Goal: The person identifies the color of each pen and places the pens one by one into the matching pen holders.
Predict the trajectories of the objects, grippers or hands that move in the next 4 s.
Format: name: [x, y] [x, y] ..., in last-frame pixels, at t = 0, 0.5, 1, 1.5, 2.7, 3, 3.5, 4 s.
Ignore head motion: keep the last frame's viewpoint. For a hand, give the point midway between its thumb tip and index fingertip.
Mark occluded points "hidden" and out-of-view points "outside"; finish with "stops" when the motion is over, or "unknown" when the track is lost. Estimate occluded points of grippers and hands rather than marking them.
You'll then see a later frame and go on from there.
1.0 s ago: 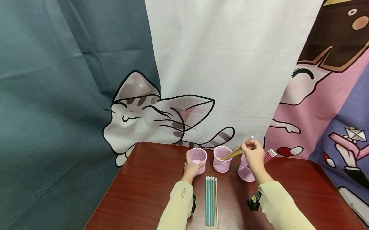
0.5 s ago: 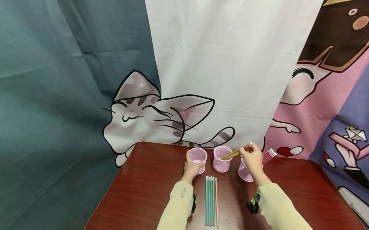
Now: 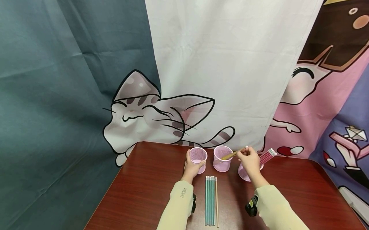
yellow pencil: [217, 202] [217, 202] [217, 202] [217, 202] [217, 202] [218, 202] [223, 203] [225, 202]
right hand: [240, 153] [237, 156] [236, 157] [235, 161] [219, 191] [221, 192] stops

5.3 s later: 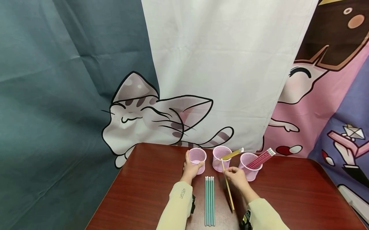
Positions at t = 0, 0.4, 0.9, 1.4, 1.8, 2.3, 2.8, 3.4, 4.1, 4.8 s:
yellow pencil: [228, 186] [229, 178] [228, 171] [229, 166] [230, 161] [232, 155] [233, 149] [236, 145] [232, 153] [232, 154]
right hand: [224, 173] [227, 167] [229, 161] [231, 157] [233, 153] [236, 149] [237, 144] [241, 142] [234, 152] [235, 158]

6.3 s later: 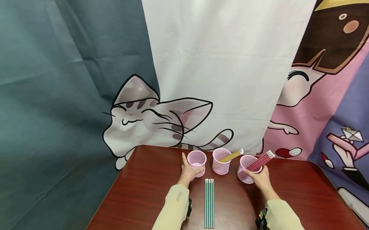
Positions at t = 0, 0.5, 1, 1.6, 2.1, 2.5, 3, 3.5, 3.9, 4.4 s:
teal pencil: [205, 204] [205, 204] [205, 204] [204, 203] [203, 203] [204, 204] [207, 196] [208, 186] [208, 179] [205, 170]
left hand: [192, 162] [202, 192] [204, 194] [203, 194] [201, 193] [202, 193] [205, 188] [207, 179] [207, 173] [203, 166]

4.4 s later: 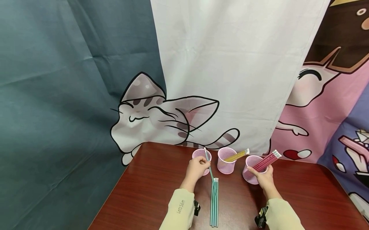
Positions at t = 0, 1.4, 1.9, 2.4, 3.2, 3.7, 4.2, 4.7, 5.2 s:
teal pencil: [210, 169] [198, 154] [192, 151] [191, 152] [193, 158] stops
left hand: [208, 165] [193, 151] [187, 149] [186, 151] [190, 156] [191, 158] [191, 163] [203, 180] [209, 189]

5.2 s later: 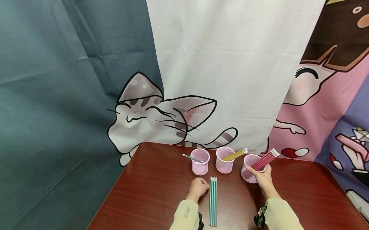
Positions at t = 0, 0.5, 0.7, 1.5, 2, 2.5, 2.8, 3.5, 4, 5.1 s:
teal pencil: [210, 201] [210, 201] [210, 202] [207, 200] [206, 195] [208, 187] [208, 183] [207, 173] [206, 167] [198, 152]
left hand: [208, 188] [209, 191] [209, 191] [207, 190] [206, 185] [209, 178] [209, 173] [208, 165] [206, 160] [195, 149]

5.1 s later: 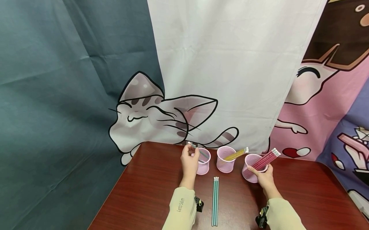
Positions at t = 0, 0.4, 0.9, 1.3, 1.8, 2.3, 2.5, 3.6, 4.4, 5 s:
teal pencil: [199, 151] [198, 155] [197, 159] [196, 159] [194, 158] hidden hidden hidden hidden hidden
left hand: [196, 149] [196, 152] [195, 156] [194, 159] [193, 162] [196, 171] [200, 175] [211, 191] stops

